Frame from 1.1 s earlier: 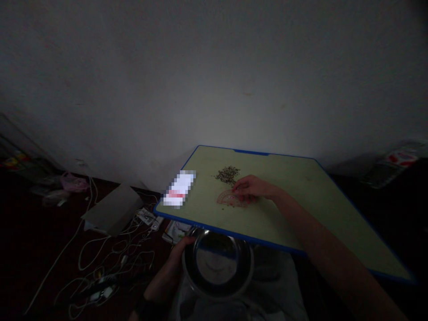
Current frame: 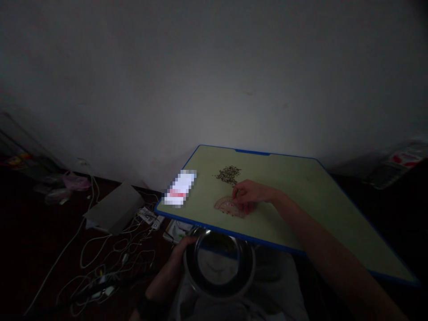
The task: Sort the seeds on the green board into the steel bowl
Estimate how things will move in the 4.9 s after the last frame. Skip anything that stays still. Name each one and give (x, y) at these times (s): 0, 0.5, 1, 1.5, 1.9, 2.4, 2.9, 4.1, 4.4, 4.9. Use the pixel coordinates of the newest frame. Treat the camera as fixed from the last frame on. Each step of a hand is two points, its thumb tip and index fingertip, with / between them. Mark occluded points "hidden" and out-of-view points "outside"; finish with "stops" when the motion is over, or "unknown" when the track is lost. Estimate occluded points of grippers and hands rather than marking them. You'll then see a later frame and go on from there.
steel bowl: (219, 263) (219, 263) (220, 263) (220, 264) (220, 266) (221, 267) (224, 270) stops
clear pink plastic protractor: (229, 207) (222, 222) (236, 191) (245, 204) (260, 192) (261, 184) (267, 188) (265, 192) (264, 193) (258, 194)
left hand: (196, 241)/(201, 240) (197, 240)/(200, 241) (197, 238)/(201, 243) (199, 240)/(204, 245) (199, 240)/(204, 244) (200, 240)/(203, 245) (202, 242)/(205, 248) stops
right hand: (233, 204)/(235, 202) (227, 221)/(228, 217) (241, 189)/(243, 186) (245, 201)/(253, 201) (265, 191)/(269, 191) (266, 180)/(264, 181) (271, 184)/(270, 187) (271, 188)/(268, 190) (270, 189)/(266, 191) (266, 192)/(266, 192)

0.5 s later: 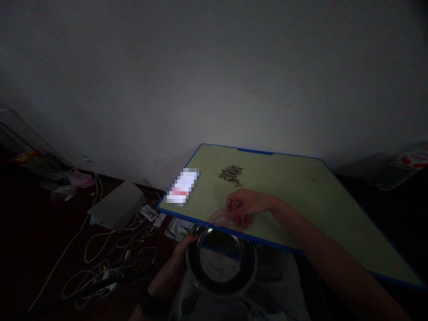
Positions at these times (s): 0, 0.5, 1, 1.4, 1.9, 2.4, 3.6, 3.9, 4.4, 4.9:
steel bowl: (221, 261) (221, 261) (221, 263) (221, 264) (222, 266) (225, 268) stops
clear pink plastic protractor: (223, 220) (239, 190) (246, 203) (263, 191) (263, 183) (270, 188) (268, 192) (266, 193) (261, 193) (261, 201)
left hand: (199, 238)/(202, 239) (199, 236)/(203, 241) (201, 238)/(205, 243) (201, 238)/(205, 242) (201, 238)/(205, 243) (203, 241)/(206, 246) stops
right hand: (229, 220)/(230, 216) (243, 188)/(245, 185) (247, 200)/(255, 201) (268, 191)/(271, 191) (268, 179)/(266, 181) (274, 183)/(272, 187) (273, 187)/(270, 189) (272, 189)/(268, 190) (268, 192)/(268, 192) (269, 202)/(271, 199)

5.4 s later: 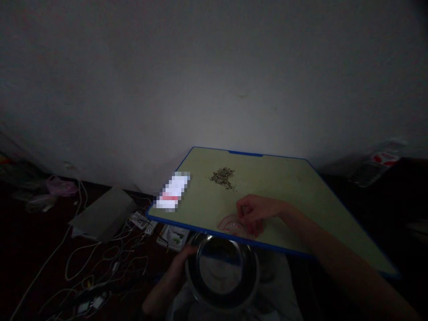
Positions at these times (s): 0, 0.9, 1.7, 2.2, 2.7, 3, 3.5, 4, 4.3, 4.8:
clear pink plastic protractor: (233, 225) (253, 196) (261, 193) (250, 187) (249, 179) (244, 182) (237, 179) (234, 185) (233, 187) (231, 189)
right hand: (241, 224)/(242, 221) (257, 193)/(255, 194) (263, 188)/(260, 188) (255, 182)/(255, 184) (254, 175)/(252, 176) (248, 179)/(247, 180) (243, 176)/(242, 177) (240, 181)/(238, 182) (239, 182)/(237, 183) (237, 185)/(235, 186)

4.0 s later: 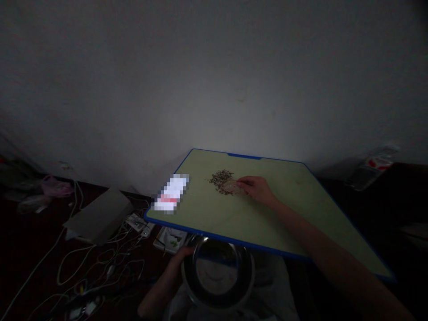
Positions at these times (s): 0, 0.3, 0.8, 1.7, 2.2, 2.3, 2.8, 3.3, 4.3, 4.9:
clear pink plastic protractor: (233, 187) (231, 189) (229, 191) (228, 191) (228, 191) (227, 191) (227, 192) (228, 193) (249, 204) (242, 210)
right hand: (238, 183)/(236, 184) (237, 185)/(235, 185) (235, 188)/(234, 188) (234, 188)/(233, 190) (233, 189)/(233, 190) (233, 189)/(233, 190) (234, 189)/(232, 190) (234, 190)/(232, 191) (255, 202)/(257, 201) (250, 211)/(251, 213)

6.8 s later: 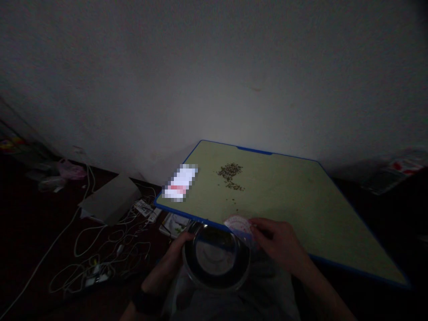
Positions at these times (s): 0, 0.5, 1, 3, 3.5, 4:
clear pink plastic protractor: (239, 228) (220, 215) (223, 216) (226, 217) (226, 212) (226, 180)
right hand: (252, 229)/(245, 231) (232, 214)/(223, 210) (234, 214)/(225, 211) (239, 214)/(229, 213) (239, 207)/(230, 207) (231, 183)/(229, 186)

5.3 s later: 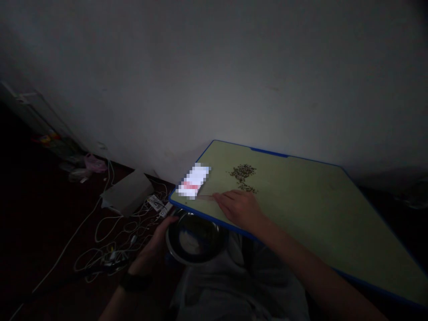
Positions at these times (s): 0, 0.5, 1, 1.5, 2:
steel bowl: (197, 237) (186, 235) (190, 236) (228, 261) (229, 263)
clear pink plastic protractor: (208, 197) (189, 202) (206, 196) (257, 179) (244, 186)
left hand: (179, 217)/(180, 222) (167, 216)/(172, 215) (173, 221)/(175, 223) (206, 237)/(209, 241) (211, 233)/(214, 239)
right hand: (220, 202)/(214, 198) (199, 210)/(195, 203) (219, 198)/(213, 194) (267, 177)/(261, 176) (252, 184)/(246, 183)

